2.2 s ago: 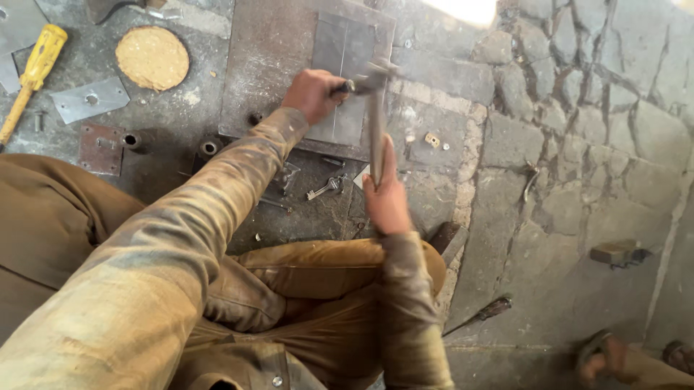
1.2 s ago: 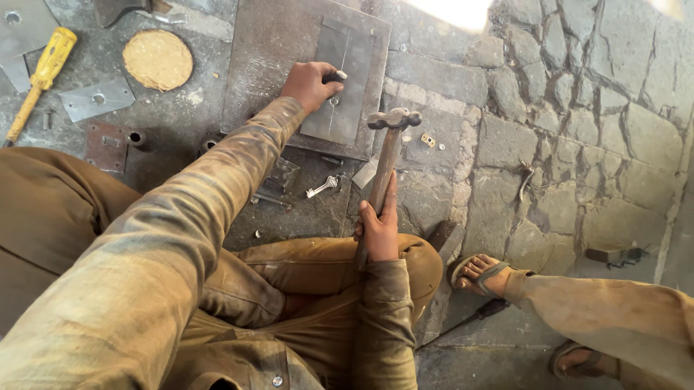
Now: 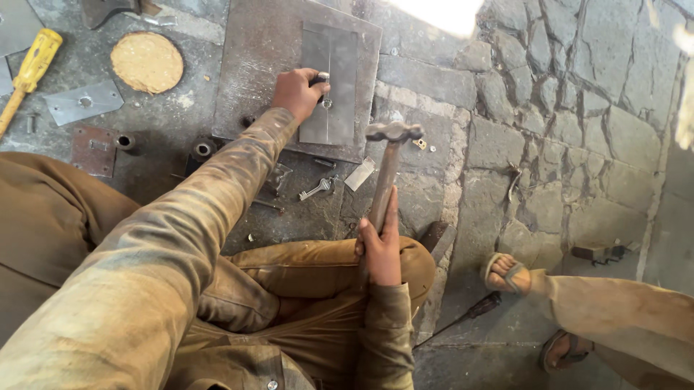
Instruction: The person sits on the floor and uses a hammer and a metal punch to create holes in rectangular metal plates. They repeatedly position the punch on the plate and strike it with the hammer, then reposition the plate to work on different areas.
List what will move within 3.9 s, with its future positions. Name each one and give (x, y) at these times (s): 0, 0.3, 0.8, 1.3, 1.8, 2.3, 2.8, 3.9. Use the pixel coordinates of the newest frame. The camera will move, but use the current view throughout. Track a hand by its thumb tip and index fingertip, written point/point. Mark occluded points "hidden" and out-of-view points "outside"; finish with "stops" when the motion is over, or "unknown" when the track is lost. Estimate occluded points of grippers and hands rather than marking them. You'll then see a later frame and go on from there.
ball-peen hammer with wooden handle: (385, 179) (385, 162) (360, 124) (310, 239) (303, 246) (299, 262) (300, 263) (297, 273)
short steel punch: (320, 79) (322, 82) (326, 85) (314, 91) (302, 96) (290, 102) outside hidden
rectangular grey metal plate with scribed lines: (329, 85) (329, 85) (329, 85) (339, 85) (338, 93) (338, 70) (314, 69) (318, 82)
left hand: (328, 85)/(323, 77) (331, 90)/(324, 80) (332, 94)/(324, 80) (320, 119)/(297, 115) (324, 133)/(298, 131) (309, 109)/(297, 103) outside (302, 134)/(294, 114)
right hand: (365, 221)/(399, 186) (365, 210)/(401, 171) (362, 166)/(387, 123) (304, 275)/(312, 238) (304, 265)/(301, 238) (300, 274)/(297, 242) (301, 273)/(301, 240) (299, 285)/(301, 249)

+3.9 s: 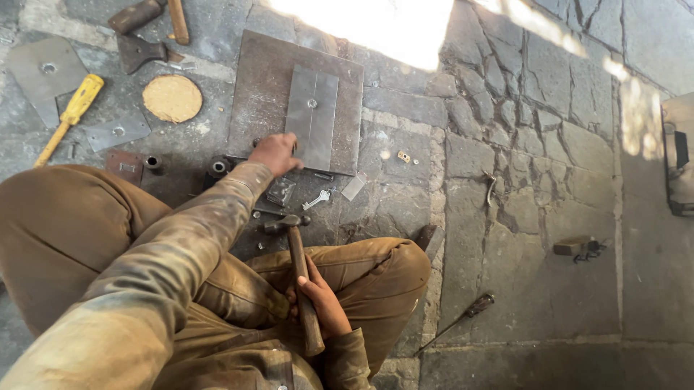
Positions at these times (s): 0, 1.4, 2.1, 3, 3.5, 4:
ball-peen hammer with wooden handle: (300, 271) (374, 218) (367, 217) (338, 173) (361, 220) (501, 162)
left hand: (299, 159)/(292, 143) (314, 133)/(313, 125) (315, 136)/(314, 128) stops
right hand: (302, 278)/(303, 252) (358, 239)/(362, 228) (350, 242)/(357, 228) (332, 206)/(351, 171) (346, 251)/(354, 233) (467, 174)/(475, 174)

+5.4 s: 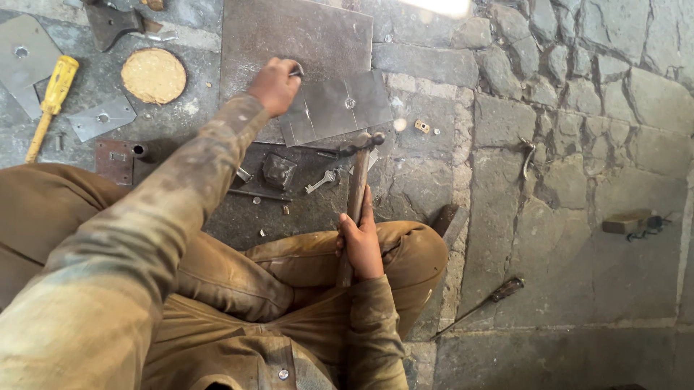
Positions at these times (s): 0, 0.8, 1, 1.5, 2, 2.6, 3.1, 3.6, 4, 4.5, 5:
ball-peen hammer with wooden handle: (356, 195) (357, 186) (356, 185) (354, 181) (555, 146) (359, 177) (385, 140) (330, 149) (359, 210) (355, 210) (352, 190)
short steel punch: (294, 70) (308, 87) (308, 87) (310, 90) (310, 95) (310, 94) (308, 97) (305, 103) (309, 93) (311, 94) (312, 98)
left hand: (306, 87)/(300, 73) (314, 95)/(308, 90) (314, 96)/(307, 92) (315, 100)/(311, 90) (315, 103)/(312, 94) (316, 105)/(310, 97) (313, 105)/(309, 96) (311, 105)/(309, 94) (315, 101)/(311, 92) (317, 103)/(314, 96) (318, 108)/(313, 101)
right hand: (343, 218)/(368, 186) (343, 213)/(368, 182) (342, 213)/(369, 182) (341, 212)/(362, 181) (477, 142)/(573, 104) (348, 216)/(371, 178) (375, 193)/(411, 159) (332, 188)/(345, 146) (339, 245)/(368, 213) (338, 241)/(365, 208) (340, 229)/(370, 190)

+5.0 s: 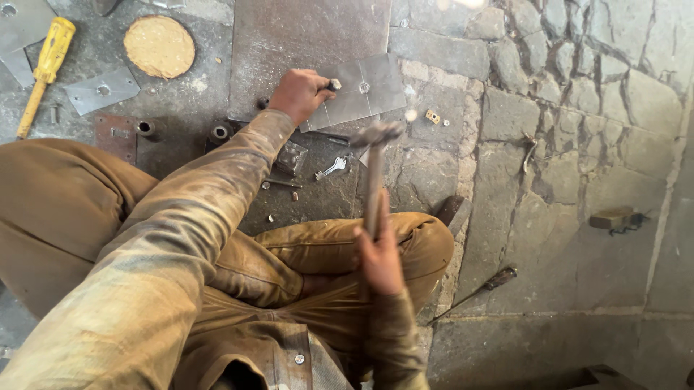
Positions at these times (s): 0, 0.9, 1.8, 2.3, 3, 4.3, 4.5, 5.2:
ball-peen hammer with wooden handle: (372, 190) (382, 172) (359, 144) (375, 186) (367, 184) (375, 176) (370, 176) (488, 102)
short steel punch: (331, 86) (333, 87) (329, 96) (327, 72) (326, 87) (320, 81) (321, 85) (319, 90)
left hand: (337, 97)/(331, 89) (336, 98)/(333, 88) (333, 103)/(330, 90) (333, 82)/(331, 70) (331, 95)/(329, 84) (326, 92)/(322, 81) (325, 93)/(323, 83) (327, 99)/(322, 88)
right hand: (358, 229)/(390, 190) (363, 213)/(394, 176) (354, 186)/(375, 147) (356, 223)/(386, 189) (350, 221)/(380, 186) (357, 213)/(387, 179) (355, 213)/(382, 177) (417, 178)/(459, 144)

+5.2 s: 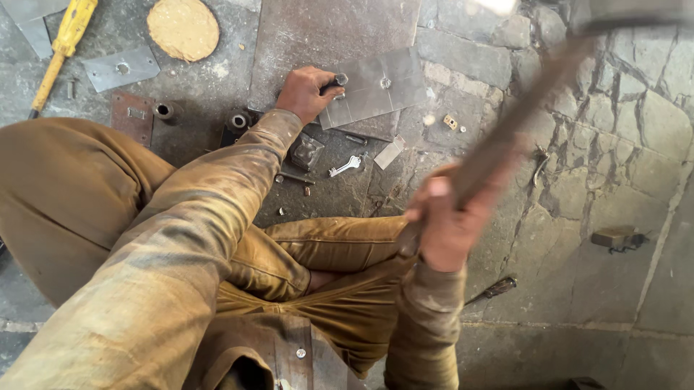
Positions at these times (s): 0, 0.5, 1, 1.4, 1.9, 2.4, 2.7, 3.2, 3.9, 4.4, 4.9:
ball-peen hammer with wooden handle: (523, 114) (375, 179) (381, 201) (383, 202) (388, 189) (393, 185) (408, 181) (392, 142) (405, 178) (452, 141) (352, 246)
short steel punch: (335, 82) (331, 69) (340, 121) (349, 84) (368, 96) (368, 95) (369, 99) (372, 94) (365, 90) (367, 91) (345, 79)
rectangular grey metal plate with scribed lines: (372, 88) (372, 88) (362, 89) (380, 74) stops
left hand: (343, 92)/(338, 80) (339, 79)/(334, 69) (340, 130)/(330, 120) (355, 93)/(350, 85) (369, 102)/(371, 94) (369, 103)/(369, 96) (370, 106)/(371, 97) (369, 103)/(371, 94) (365, 97)/(368, 87) (365, 102)/(367, 92) (357, 86)/(336, 74)
right hand: (438, 186)/(486, 156) (360, 219)/(389, 181) (364, 224)/(395, 195) (367, 227)/(397, 198) (367, 219)/(397, 190) (370, 223)/(405, 191) (383, 222)/(419, 189) (385, 199)/(414, 167) (376, 217)/(412, 188) (398, 185)/(448, 157) (344, 270)/(360, 236)

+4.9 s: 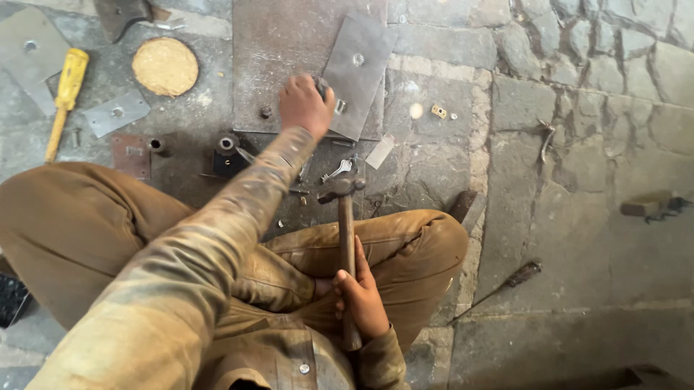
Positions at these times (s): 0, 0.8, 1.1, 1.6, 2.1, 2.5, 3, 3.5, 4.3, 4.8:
ball-peen hammer with wooden handle: (347, 247) (343, 242) (344, 241) (352, 240) (353, 234) (355, 191) (326, 130) (366, 183) (364, 196) (359, 188)
short steel punch: (321, 86) (242, 94) (240, 88) (251, 87) (263, 85) (283, 80) (279, 91) (243, 75) (183, 3) (191, 11)
rectangular grey metal plate with scribed lines: (354, 75) (293, 94) (293, 93) (296, 94) (304, 87) (305, 84) (305, 84) (306, 70) (277, 47) (274, 50)
hollow steel cylinder die: (226, 145) (226, 145) (226, 145) (226, 145) (226, 145) (226, 145) (226, 145) (226, 145) (226, 145) (269, 109)
small shiny steel chisel: (245, 155) (245, 155) (245, 155) (282, 179) (288, 180) stops
left hand: (333, 90)/(312, 82) (246, 98)/(225, 75) (250, 94)/(227, 76) (274, 172)/(275, 159) (275, 100)/(271, 83) (289, 88)/(285, 75) (285, 97)/(286, 85) (262, 89)/(239, 79) (209, 9)/(188, 1) (205, 10)/(188, 4)
right hand: (340, 271)/(356, 235) (337, 268)/(348, 231) (338, 264)/(348, 230) (345, 269)/(354, 233) (338, 276)/(349, 238) (331, 238)/(355, 194) (329, 174)/(340, 141) (349, 224)/(374, 187) (363, 208)/(371, 182) (282, 119)/(284, 102)

